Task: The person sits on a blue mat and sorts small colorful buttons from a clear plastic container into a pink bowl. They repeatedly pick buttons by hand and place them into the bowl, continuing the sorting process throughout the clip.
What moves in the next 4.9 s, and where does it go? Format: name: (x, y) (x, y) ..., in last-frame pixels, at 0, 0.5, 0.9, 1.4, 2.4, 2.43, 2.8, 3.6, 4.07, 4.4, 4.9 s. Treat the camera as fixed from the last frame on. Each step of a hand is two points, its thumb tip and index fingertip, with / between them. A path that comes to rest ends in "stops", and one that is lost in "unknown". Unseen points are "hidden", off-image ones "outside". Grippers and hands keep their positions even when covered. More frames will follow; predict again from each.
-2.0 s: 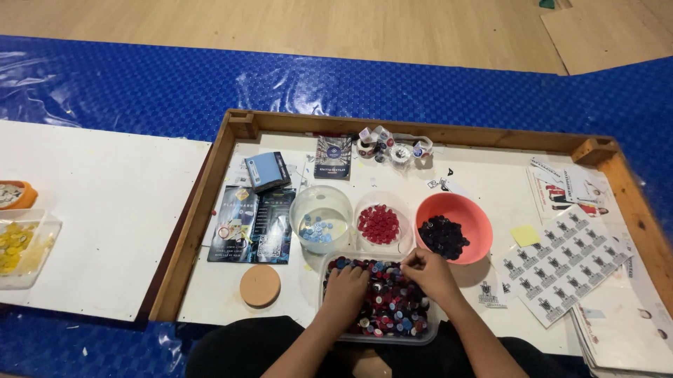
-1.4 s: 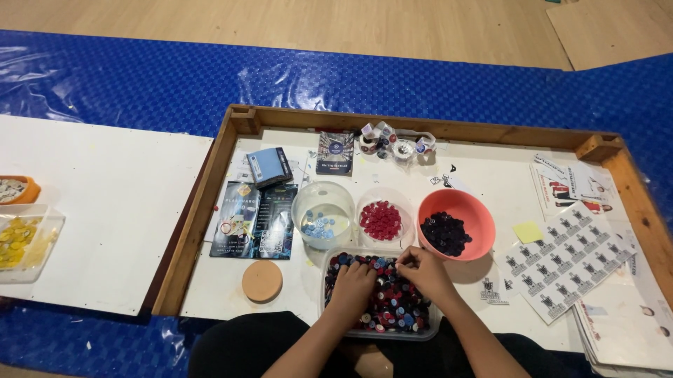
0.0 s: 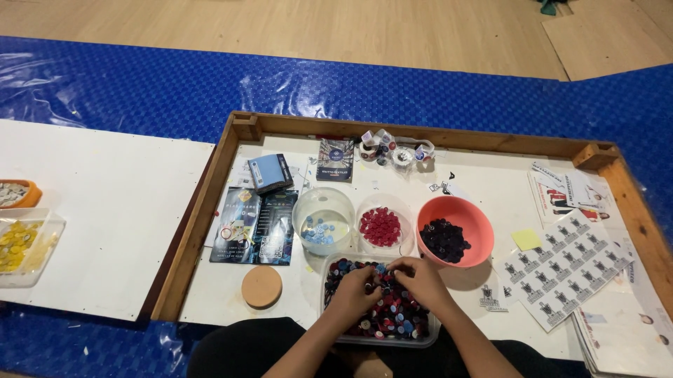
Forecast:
small dark button: (388, 272) (381, 276) (387, 283) (420, 255) hidden hidden hidden hidden hidden hidden hidden
small dark button: hidden hidden hidden hidden hidden hidden (376, 283) (386, 274) (451, 239) (446, 240) hidden
left hand: (380, 289)/(376, 287) (378, 280)/(380, 276) (373, 290)/(374, 284) (361, 289)/(368, 285) (371, 279)/(372, 270) (371, 280)/(372, 270) (376, 285)/(375, 272) (377, 281)/(378, 272) (368, 290)/(370, 284) (361, 292)/(369, 289) (354, 284)/(358, 274)
right hand: (396, 272)/(387, 269) (383, 277)/(381, 276) (392, 291)/(389, 292) (424, 262)/(420, 256) (389, 286)/(382, 287) (388, 285)/(382, 287) (380, 288)/(378, 287) (388, 282)/(384, 282) (450, 242)/(446, 238) (450, 243)/(444, 238) (376, 297)/(376, 292)

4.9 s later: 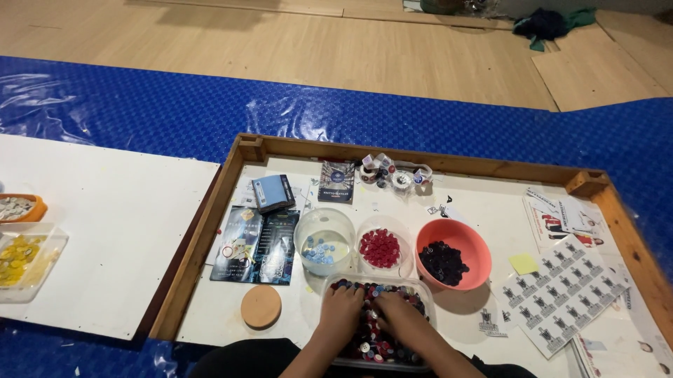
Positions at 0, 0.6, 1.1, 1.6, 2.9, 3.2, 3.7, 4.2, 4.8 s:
left hand: (354, 306)/(359, 296) (356, 307)/(358, 304) (355, 307)/(357, 303) (365, 297)/(362, 300) (359, 310)/(364, 306) (358, 316)/(359, 316) (366, 343)/(364, 315) (361, 328)/(357, 311) (345, 336)/(351, 319)
right hand: (377, 319)/(376, 314) (374, 304)/(379, 304) (379, 300)/(378, 299) (376, 308)/(382, 315) (388, 312)/(388, 312) (385, 326)/(377, 322) (397, 341)/(384, 323) (402, 334)/(404, 319) (398, 351)/(389, 327)

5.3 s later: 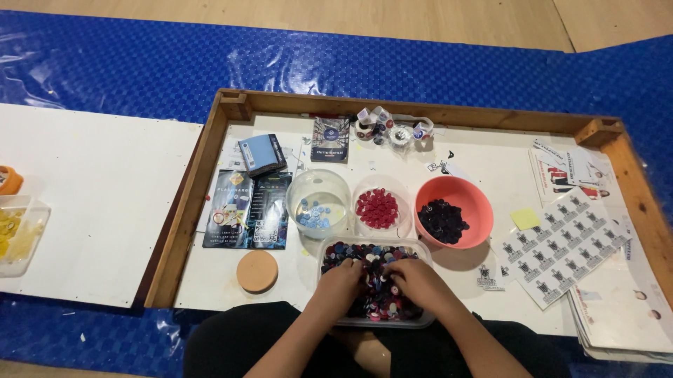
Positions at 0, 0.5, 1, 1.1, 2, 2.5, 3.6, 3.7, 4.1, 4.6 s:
small dark button: hidden hidden hidden hidden hidden hidden hidden (375, 259) (387, 254) (461, 219)
left hand: (362, 284)/(358, 275) (363, 277)/(347, 248) (370, 291)/(363, 266) (371, 293)/(364, 275) (366, 277)/(364, 250) (356, 282)/(350, 292) (362, 262)/(359, 266) (369, 262)/(368, 264) (366, 266)/(373, 259) (364, 272)/(374, 260)
right hand: (397, 277)/(384, 273) (396, 272)/(398, 250) (387, 282)/(374, 263) (389, 284)/(379, 272) (392, 272)/(372, 251) (388, 279)/(386, 280) (378, 266)/(380, 257) (378, 265)/(377, 257) (387, 258)/(386, 257) (464, 223)/(460, 218)

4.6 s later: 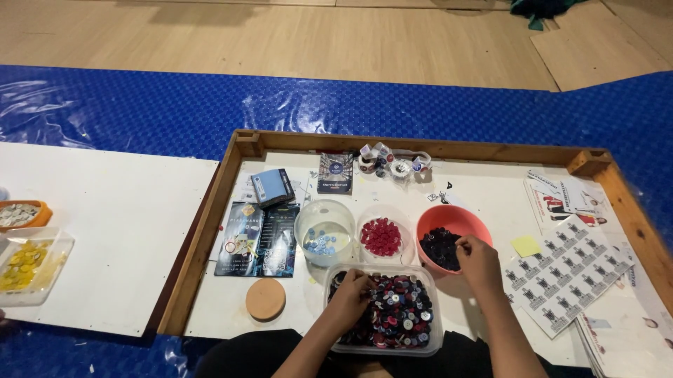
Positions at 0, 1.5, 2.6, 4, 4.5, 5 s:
small dark button: hidden hidden hidden (400, 270) (425, 253) hidden
left hand: (366, 299)/(375, 287) (344, 296)/(348, 296) (349, 294)/(357, 286) (360, 293)/(358, 291) (362, 292)/(362, 280) (365, 295)/(364, 282)
right hand: (460, 250)/(456, 245) (427, 255)/(425, 248) (388, 308)/(384, 304) (399, 271)/(396, 270) (427, 256)/(425, 249) (412, 268)/(407, 264)

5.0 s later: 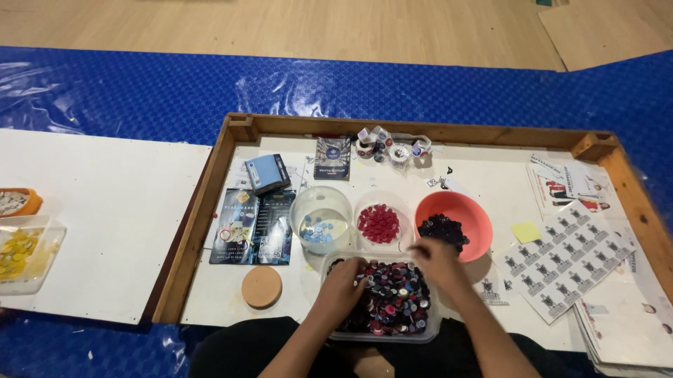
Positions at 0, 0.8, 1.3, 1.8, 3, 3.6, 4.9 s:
left hand: (366, 282)/(366, 269) (381, 316)/(387, 293) (361, 286)/(346, 260) (374, 289)/(366, 267) (345, 282)/(350, 277) stops
right hand: (415, 255)/(410, 251) (378, 280)/(370, 265) (391, 286)/(380, 288) (387, 279)/(379, 266) (381, 285)/(381, 282) (373, 296)/(361, 280) (380, 288)/(383, 285)

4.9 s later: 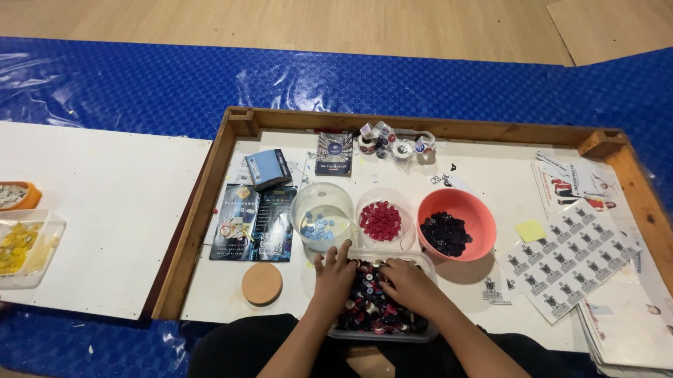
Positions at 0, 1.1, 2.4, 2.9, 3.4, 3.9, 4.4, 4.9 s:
small dark button: hidden hidden hidden hidden (375, 268) (416, 242) hidden hidden
left hand: (346, 279)/(354, 267) (369, 280)/(366, 277) (349, 269)/(352, 270) (353, 263)/(355, 267) (372, 269)/(373, 267) (373, 280)/(365, 278) (362, 299)/(361, 274) (347, 281)/(357, 256)
right hand: (382, 283)/(386, 280) (372, 275)/(372, 270) (383, 292)/(377, 280) (397, 272)/(394, 268) (378, 272)/(377, 267) (417, 249)/(412, 245) (386, 285)/(381, 272) (393, 274)/(389, 262)

